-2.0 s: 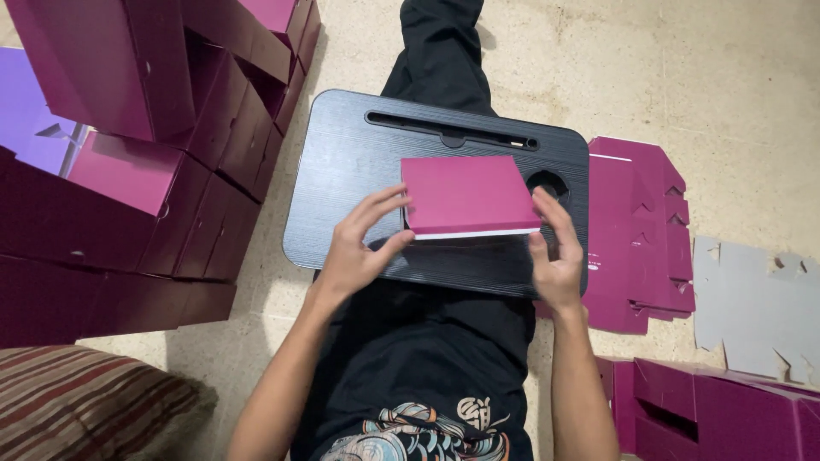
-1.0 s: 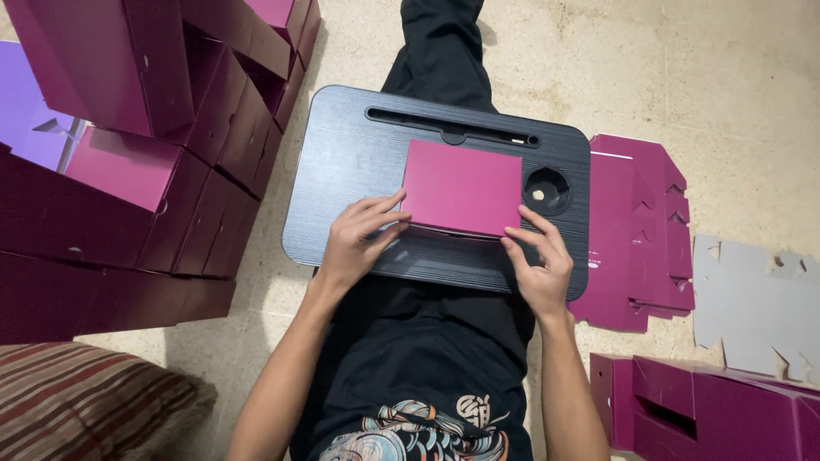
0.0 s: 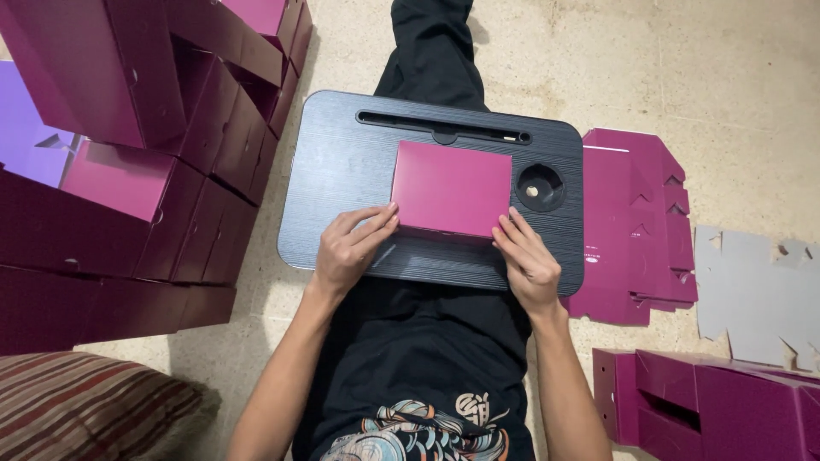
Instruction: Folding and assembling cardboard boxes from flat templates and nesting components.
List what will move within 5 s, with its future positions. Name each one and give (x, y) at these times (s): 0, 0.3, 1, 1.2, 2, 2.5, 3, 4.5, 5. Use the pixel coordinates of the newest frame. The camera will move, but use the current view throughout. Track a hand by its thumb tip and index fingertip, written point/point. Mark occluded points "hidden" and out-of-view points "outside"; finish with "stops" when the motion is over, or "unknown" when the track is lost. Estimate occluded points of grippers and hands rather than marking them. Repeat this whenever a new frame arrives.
magenta cardboard box: (451, 191) (451, 190) (456, 190) (454, 196) (452, 195) (454, 195) (455, 197) (447, 185) (421, 155)
left hand: (387, 224)/(399, 218) (389, 223)/(398, 219) (406, 234)/(401, 211) (400, 195)/(383, 155) (412, 192)/(396, 154) (409, 197)/(396, 157) (407, 198)/(396, 157) (416, 222)/(381, 142) (431, 200)/(363, 107)
right hand: (496, 238)/(491, 228) (495, 238)/(491, 228) (535, 228)/(517, 217) (536, 194)/(538, 166) (519, 185)/(515, 160) (522, 186)/(513, 162) (523, 188)/(516, 162) (549, 189)/(522, 164) (487, 204)/(493, 164)

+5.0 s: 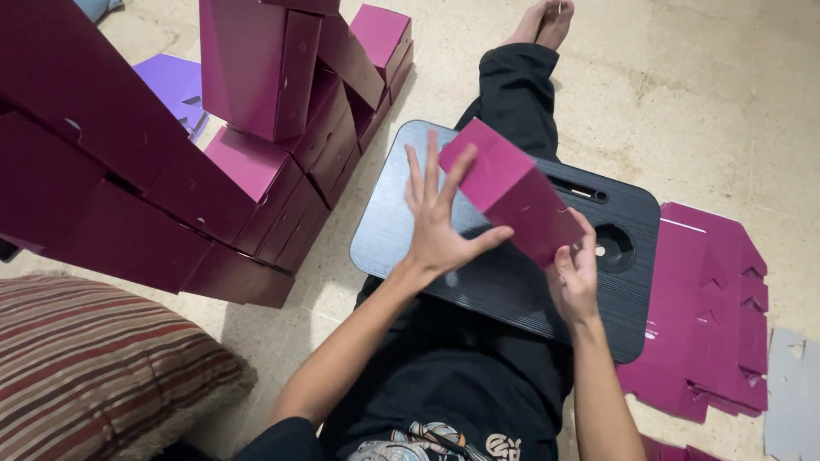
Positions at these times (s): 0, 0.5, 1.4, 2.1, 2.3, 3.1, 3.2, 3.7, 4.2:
magenta cardboard box: (512, 192) (489, 121) (488, 62) (464, 62) (465, 69) (454, 49) (452, 41) (328, 85) (248, 66)
left hand: (517, 235)/(471, 143) (523, 171)/(471, 95) (489, 163)/(442, 81) (466, 164)/(428, 101) (467, 170)/(429, 108) (454, 172)/(416, 120) (448, 179)/(410, 130) (430, 293)/(414, 280) (442, 274)/(444, 259)
right hand: (563, 248)/(572, 211) (498, 212)/(551, 136) (517, 123)/(499, 113) (517, 119)/(520, 72) (512, 97)/(530, 65) (498, 104)/(527, 42) (501, 104)/(530, 34) (393, 197)/(413, 85) (320, 190)/(332, 76)

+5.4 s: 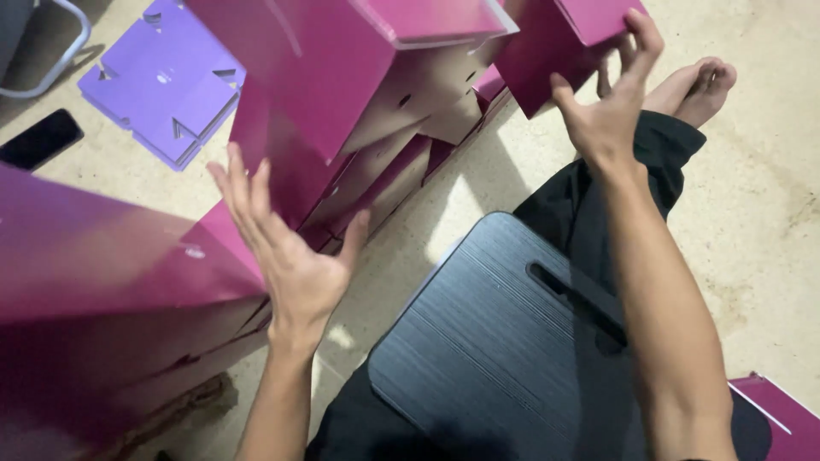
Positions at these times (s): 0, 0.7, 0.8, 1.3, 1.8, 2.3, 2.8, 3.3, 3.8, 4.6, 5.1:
magenta cardboard box: (564, 45) (534, 367) (527, 375) (546, 376) stops
magenta cardboard box with round holes: (359, 64) (359, 64) (359, 64) (359, 64) (388, 63) (398, 73) (399, 62) (407, 58) (444, 36) (386, 36) (374, 37)
magenta cardboard box: (297, 166) (297, 166) (297, 166) (311, 172) (316, 164) (316, 165) (315, 152) (317, 147) (326, 122) (324, 140) (327, 141)
left hand: (375, 211)/(260, 162) (380, 222)/(252, 150) (377, 219)/(250, 143) (376, 209)/(259, 150) (369, 201)/(268, 152) stops
right hand: (556, 83)/(625, 20) (582, 342)/(548, 276) (563, 344)/(540, 287) (490, 159)/(549, 42) (443, 89)/(496, 11) (457, 88)/(516, 17) (463, 77)/(513, 11) (461, 83)/(521, 6) (461, 72)/outside (440, 100)/(495, 2) (442, 88)/outside

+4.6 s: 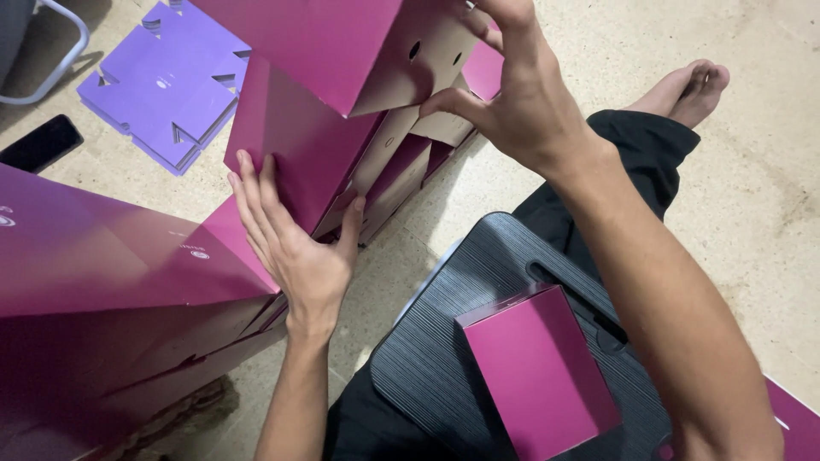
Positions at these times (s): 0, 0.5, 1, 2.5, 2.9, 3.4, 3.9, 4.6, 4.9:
magenta cardboard box: (539, 370) (539, 370) (539, 370) (508, 372) (513, 377) (572, 369) (648, 285) (504, 12) (478, 30)
magenta cardboard box with round holes: (359, 45) (347, 47) (351, 45) (309, 39) stops
magenta cardboard box: (314, 147) (317, 148) (317, 149) (290, 164) stops
left hand: (366, 199)/(266, 161) (367, 202)/(264, 162) (376, 206)/(263, 164) (461, 397)/(446, 343) (485, 410)/(455, 314) (527, 431)/(486, 295) (524, 350)/(491, 258) (465, 362)/(458, 304) (466, 367)/(460, 309)
right hand: (428, 102)/(469, 4) (427, 91)/outside (427, 100)/outside (529, 360)/(566, 299) (572, 381)/(593, 320) (582, 420)/(708, 347) (619, 364)/(747, 319) (529, 37)/outside (498, 53)/outside

